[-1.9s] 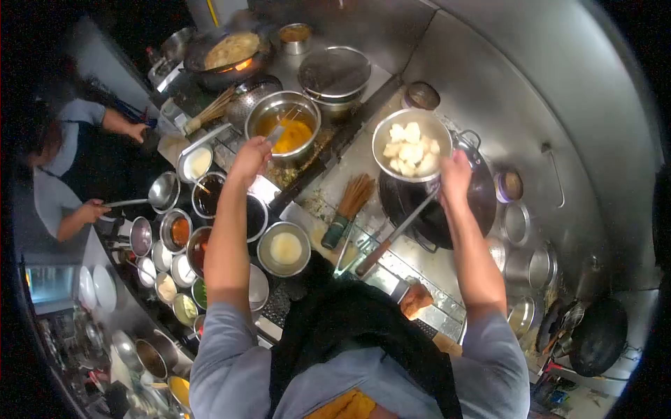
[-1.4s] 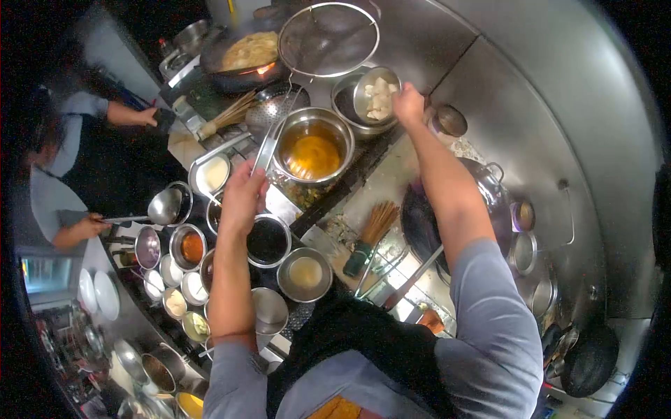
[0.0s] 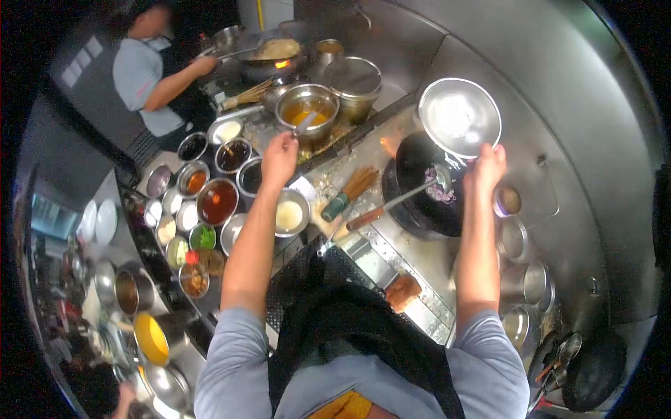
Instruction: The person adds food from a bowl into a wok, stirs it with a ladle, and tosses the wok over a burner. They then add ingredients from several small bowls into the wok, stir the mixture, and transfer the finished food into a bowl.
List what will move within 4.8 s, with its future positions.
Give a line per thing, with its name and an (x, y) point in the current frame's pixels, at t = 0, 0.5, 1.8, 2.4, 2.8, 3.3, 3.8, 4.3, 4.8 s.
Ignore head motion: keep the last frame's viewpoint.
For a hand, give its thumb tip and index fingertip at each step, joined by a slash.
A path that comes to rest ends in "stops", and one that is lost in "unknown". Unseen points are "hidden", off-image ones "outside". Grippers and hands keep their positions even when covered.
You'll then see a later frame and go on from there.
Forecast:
steel bowl (initially with white chunks): (459, 117) (469, 267) (253, 335) (208, 414) stops
long-handled wire mesh strainer: (349, 79) (356, 80) (366, 72) stops
steel bowl for mixed vegetables: hidden hidden outside outside outside outside outside outside (267, 342)
small steel bowl for sliced meat: hidden hidden hidden hidden hidden outside outside outside (369, 307)
left hand: (294, 139)/(288, 133) (294, 130)/(286, 129) (254, 356)/(256, 353) (229, 415)/(232, 413) outside outside outside outside (240, 355)/(240, 345)
right hand: (483, 142)/(486, 143) (485, 284)/(488, 278) (272, 324)/(269, 315) (270, 360)/(267, 354) (322, 324)/(323, 323) (237, 371)/(237, 368) outside (168, 416)/(165, 411) (395, 320)/(397, 313)

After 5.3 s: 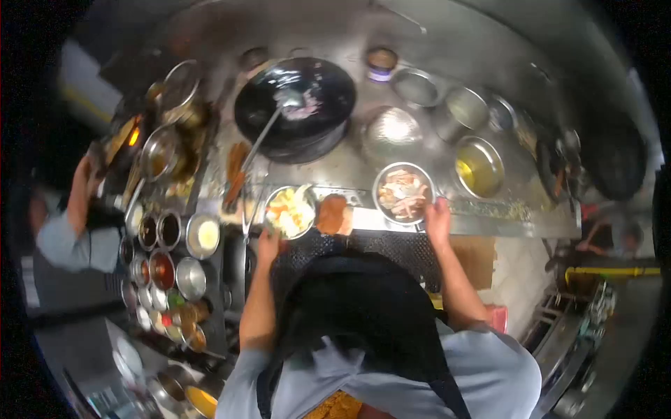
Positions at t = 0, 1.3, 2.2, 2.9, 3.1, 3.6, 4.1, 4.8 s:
steel ladle with wooden handle: (262, 136) (227, 137) (242, 149) (260, 128) (350, 114) (461, 120) (440, 107) (266, 106)
steel bowl for mixed vegetables: (289, 212) (287, 215) (287, 215) (352, 211) (419, 237) (475, 274) (468, 259) (390, 222)
small steel bowl for sliced meat: (404, 193) (409, 177) hidden hidden hidden hidden hidden hidden
left hand: (274, 229)/(272, 226) (219, 205)/(216, 181) (215, 215)/(213, 190) (243, 173)/(244, 149) (333, 149)/(338, 127) (472, 126)/(471, 127) (441, 106)/(447, 109) (251, 140)/(253, 121)
right hand: (429, 202)/(430, 200) (427, 209)/(430, 212) (324, 250)/(324, 250) (371, 238)/(371, 231) (424, 264)/(426, 256) (472, 296)/(472, 290) (468, 283)/(468, 276) (408, 246)/(407, 239)

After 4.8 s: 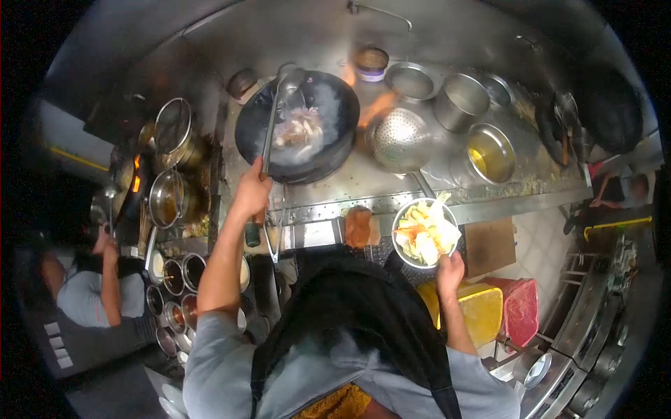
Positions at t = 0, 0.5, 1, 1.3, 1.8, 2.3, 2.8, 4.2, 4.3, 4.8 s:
steel ladle with wooden handle: (270, 131) (476, 115) (505, 126) (511, 127) (466, 121) (267, 148) (227, 175) (382, 171) (395, 170) (479, 185)
steel bowl for mixed vegetables: (426, 233) (489, 253) (509, 266) (509, 265) (492, 247) (355, 132) (276, 90) outside outside (468, 418)
left hand: (269, 176)/(265, 154) (467, 140)/(463, 121) (501, 129)/(501, 130) (501, 122)/(501, 123) (446, 125)/(454, 126) (267, 176)/(271, 165) (232, 232)/(222, 208) (366, 237)/(363, 207) (376, 230)/(373, 203) (443, 234)/(445, 217)
right hand: (445, 251)/(442, 244) (494, 272)/(494, 266) (508, 287)/(506, 282) (510, 285)/(509, 279) (501, 265)/(499, 258) (384, 127)/(394, 126) (283, 85)/(287, 84) (435, 417)/(438, 415) (434, 418)/(438, 415) (471, 410)/(469, 411)

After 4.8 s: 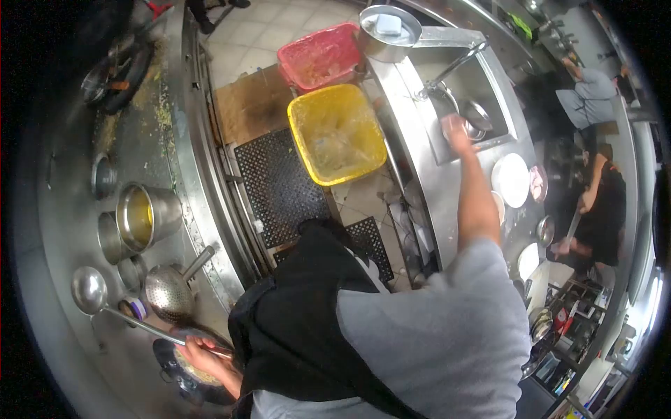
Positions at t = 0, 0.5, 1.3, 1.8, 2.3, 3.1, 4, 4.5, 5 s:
steel ladle with wooden handle: (142, 325) (151, 323) outside outside outside hidden outside outside outside
steel bowl for mixed vegetables: (470, 126) (445, 143) hidden hidden hidden hidden hidden hidden hidden
small metal seasoning spoon: hidden hidden hidden hidden hidden hidden (428, 397) (437, 407) (416, 415)
left hand: (189, 334)/(180, 328) (195, 331)/(182, 326) (337, 412)/outside (411, 416)/outside (416, 418)/(413, 417) outside (433, 400)/(435, 398) (433, 411)/(435, 406) (419, 418)/(418, 417)
right hand: (458, 120)/(460, 120) (418, 152)/(433, 147) (179, 380)/(172, 368) (307, 334)/(297, 337) (277, 298)/(269, 302) (246, 399)/(247, 393) outside outside outside

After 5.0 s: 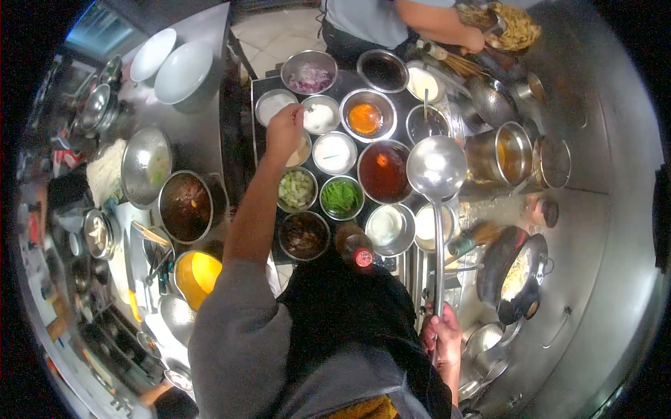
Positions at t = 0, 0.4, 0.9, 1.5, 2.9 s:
steel ladle with wooden handle: (438, 246) (432, 249) (426, 250) (419, 251) (419, 257)
small metal seasoning spoon: (305, 110) (314, 115) (304, 115) (300, 119) (331, 148)
left hand: (301, 108)/(300, 105) (304, 108)/(306, 108) (292, 110)/(295, 110) (285, 116)/(289, 116) (321, 143)/(322, 142)
right hand: (434, 314)/(431, 305) (429, 318)/(426, 310) (427, 318)/(423, 305) (420, 315)/(417, 301) (419, 315)/(417, 306)

